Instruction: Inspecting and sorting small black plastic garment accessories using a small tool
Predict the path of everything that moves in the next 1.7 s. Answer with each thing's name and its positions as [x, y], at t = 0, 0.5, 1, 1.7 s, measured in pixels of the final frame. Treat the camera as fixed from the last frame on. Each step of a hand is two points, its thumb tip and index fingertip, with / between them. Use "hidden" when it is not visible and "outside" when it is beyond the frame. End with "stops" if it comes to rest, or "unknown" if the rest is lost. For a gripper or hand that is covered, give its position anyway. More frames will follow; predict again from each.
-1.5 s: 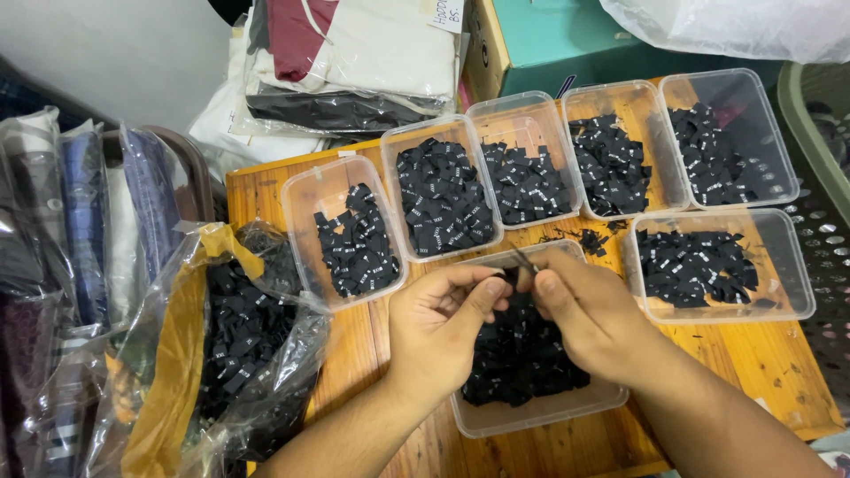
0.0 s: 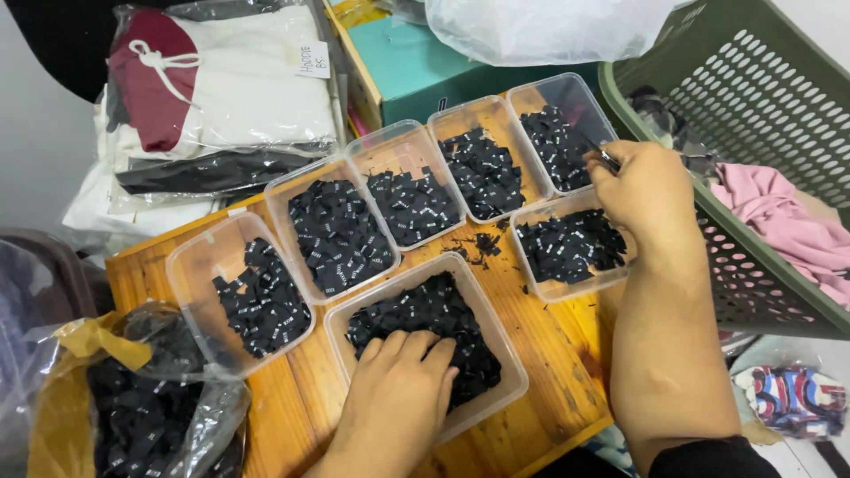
small metal thread snips: [602, 157] [463, 277] [454, 283] [439, 290]
left hand: [452, 372]/[450, 344] [428, 354]/[439, 334] [396, 360]/[403, 343] [394, 316]/[401, 286]
right hand: [597, 167]/[588, 163] [454, 283]/[423, 265] [432, 285]/[408, 274] [419, 308]/[400, 290]

